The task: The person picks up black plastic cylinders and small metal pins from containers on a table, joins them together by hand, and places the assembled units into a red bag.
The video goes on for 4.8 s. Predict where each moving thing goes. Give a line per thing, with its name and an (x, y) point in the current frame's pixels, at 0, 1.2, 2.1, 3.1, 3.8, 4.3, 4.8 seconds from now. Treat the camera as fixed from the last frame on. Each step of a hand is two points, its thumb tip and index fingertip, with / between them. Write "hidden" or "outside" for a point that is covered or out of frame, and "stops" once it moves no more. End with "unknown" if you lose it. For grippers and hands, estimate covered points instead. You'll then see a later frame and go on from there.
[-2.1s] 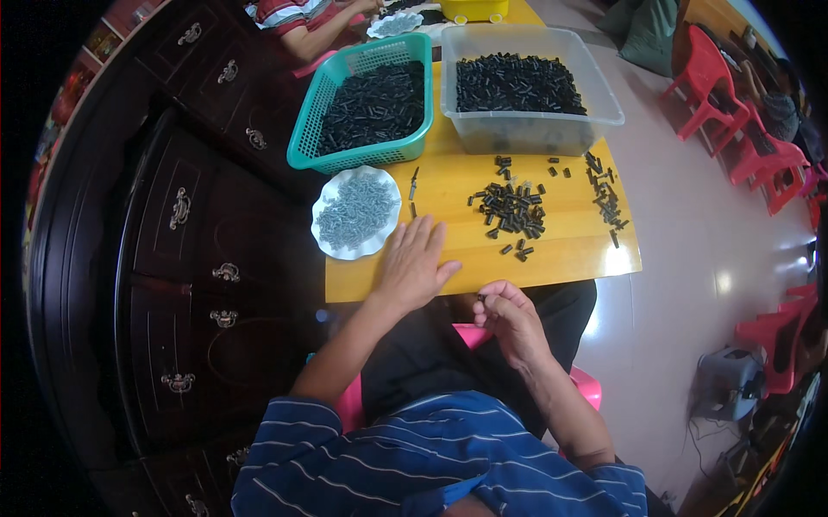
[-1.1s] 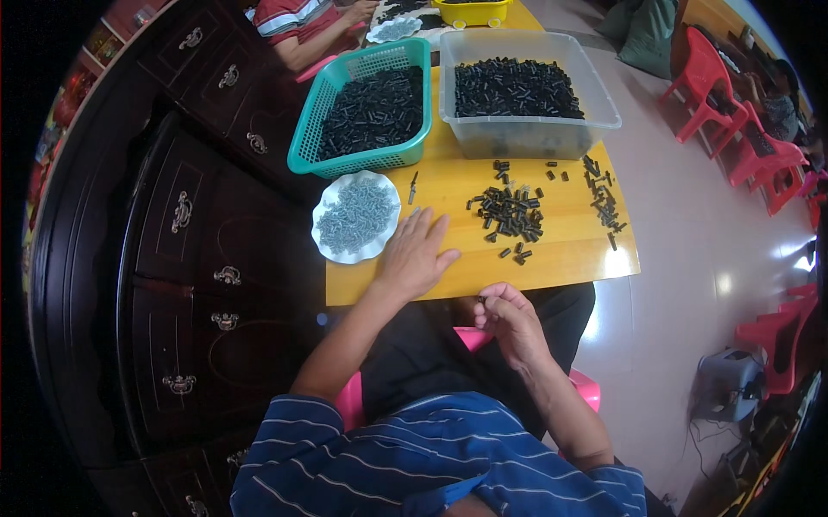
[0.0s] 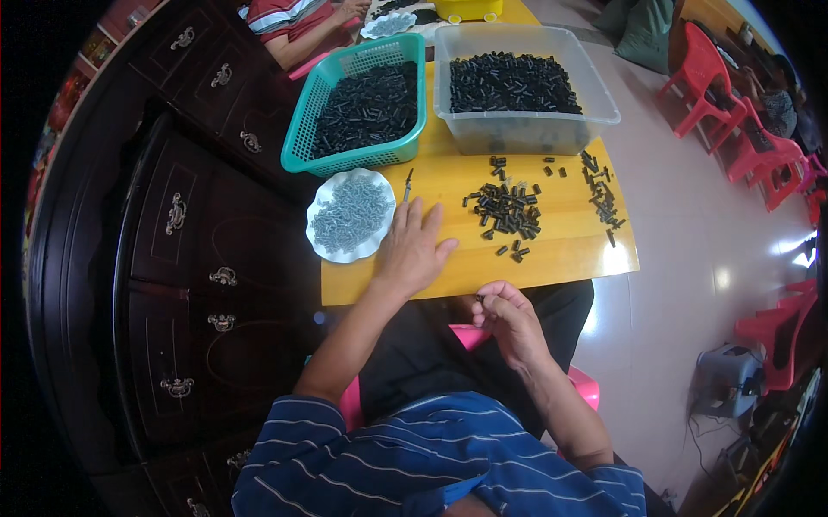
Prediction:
black plastic cylinder: hidden (477, 297) (475, 296) (457, 298) hidden hidden (470, 298)
left hand: (451, 241)/(437, 204) (502, 192)/(505, 181) (517, 176)/(515, 176) (456, 292)/(455, 286) (451, 302)/(452, 295) (439, 292)/(437, 289) (455, 293)/(453, 288)

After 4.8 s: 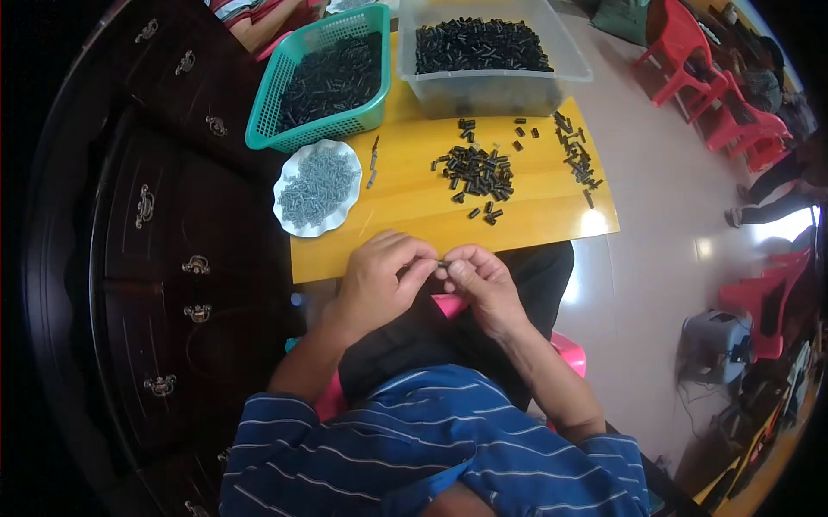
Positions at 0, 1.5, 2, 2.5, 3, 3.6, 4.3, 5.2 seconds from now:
red bag: hidden (302, 408) (330, 395) (344, 370) (285, 344) (284, 340) (296, 330) (272, 322)
left hand: (428, 259)/(425, 253) (279, 318)/(279, 318) (342, 404)/(336, 407) (342, 385)/(339, 391) (302, 365)/(287, 347) (309, 355)/(298, 347) (307, 349)/(304, 337) (328, 276)/(326, 266)
right hand: (456, 260)/(447, 257) (450, 272)/(445, 270) (345, 330)/(351, 330) (306, 344)/(299, 340) (308, 317)/(308, 310) (299, 302)/(307, 295) (304, 300)/(308, 294) (243, 287)/(234, 296)

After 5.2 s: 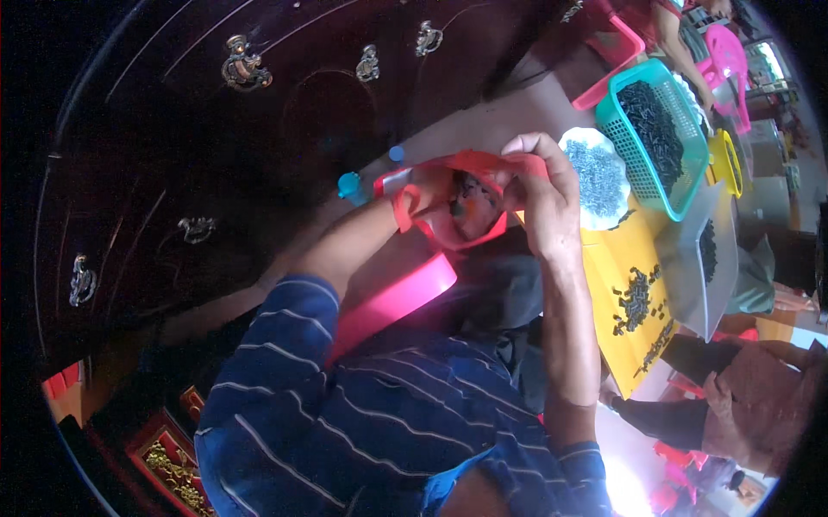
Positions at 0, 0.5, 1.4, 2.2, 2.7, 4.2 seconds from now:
red bag: (463, 200) (473, 198) hidden hidden (509, 222) (532, 135)
small teal lighter: hidden hidden (722, 308) (735, 427) hidden hidden
left hand: (469, 191)/(473, 182) (468, 196)/(472, 190) (723, 301)/(721, 296) (726, 399)/(715, 397) (444, 228)/(468, 192) (480, 112)/(480, 113)
right hand: (519, 164)/(502, 153) (534, 164)/(526, 148) (473, 194)/(466, 187) (488, 226)/(488, 213) (456, 226)/(453, 216) (524, 310)/(525, 297)

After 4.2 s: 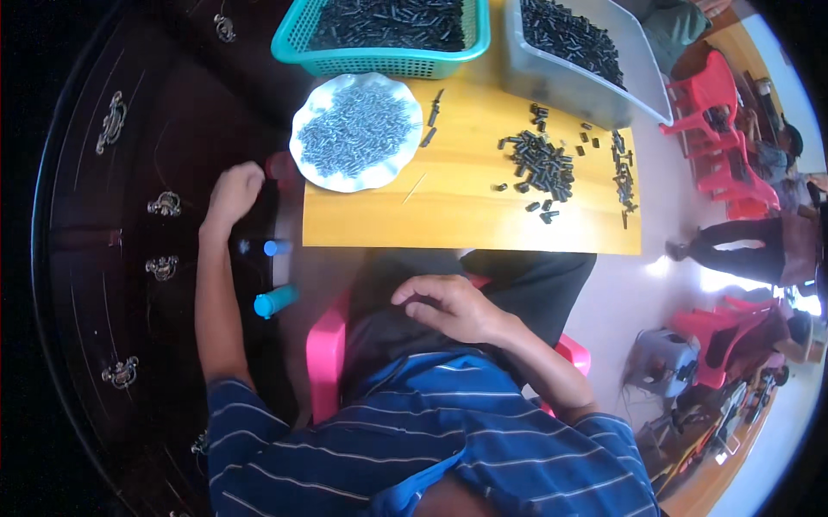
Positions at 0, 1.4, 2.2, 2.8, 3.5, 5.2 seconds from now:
small dark pin: hidden (542, 157) (499, 138) (509, 195) (539, 242) hidden
left hand: (257, 179)/(261, 177) (527, 236)/(540, 225) (489, 139)/(491, 127) (500, 183)/(503, 176) (522, 234)/(526, 227) (537, 244)/(556, 227)
right hand: (412, 308)/(402, 297) (542, 237)/(527, 229) (545, 235)/(536, 227) (545, 235)/(535, 227) (535, 243)/(529, 241) (545, 238)/(531, 230)

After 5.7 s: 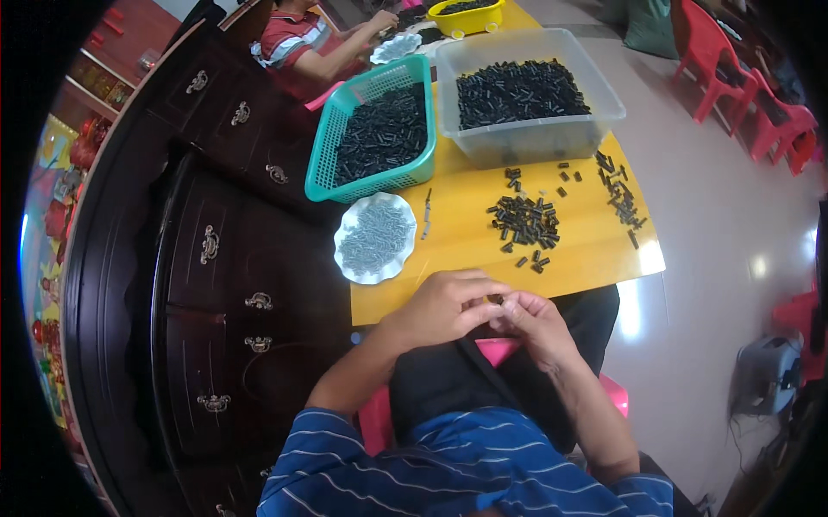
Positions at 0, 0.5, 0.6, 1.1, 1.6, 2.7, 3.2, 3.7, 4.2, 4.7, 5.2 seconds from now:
small dark pin: hidden hidden hidden hidden hidden hidden hidden (560, 209) (493, 276) (486, 276) (496, 269)
left hand: (496, 310)/(506, 287) (391, 171)/(386, 139) (433, 206)/(437, 189) (537, 193)/(536, 189) (546, 195)/(543, 194) (543, 211)/(544, 209) (553, 215)/(553, 210) (555, 208)/(553, 202) (489, 276)/(488, 272) (486, 275)/(482, 271) (495, 273)/(491, 266)
right hand: (506, 299)/(494, 306) (486, 314)/(480, 319) (488, 311)/(482, 315) (485, 311)/(480, 315) (483, 311)/(477, 315) (482, 310)/(476, 314) (484, 309)/(478, 313) (486, 309)/(478, 312) (506, 294)/(498, 298) (541, 272)/(545, 269) (542, 267)/(545, 264)

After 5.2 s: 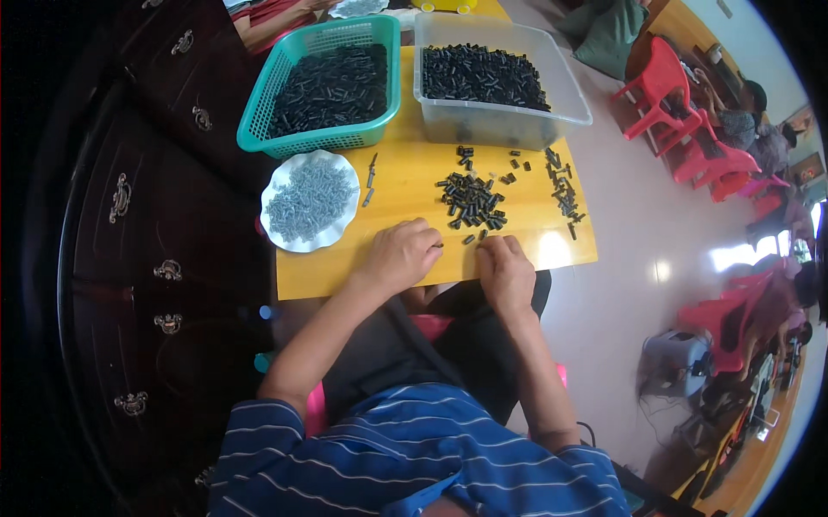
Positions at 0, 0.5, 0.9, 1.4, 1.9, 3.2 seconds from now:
left hand: (437, 249)/(434, 241) (427, 242)/(432, 235) (453, 260)/(461, 256) (439, 256)/(445, 235) (457, 259)/(471, 236) (455, 270)/(460, 248)
right hand: (484, 247)/(487, 244) (483, 259)/(483, 254) (481, 267)/(478, 257) (459, 272)/(448, 262) (471, 259)/(466, 257) (497, 264)/(487, 263)

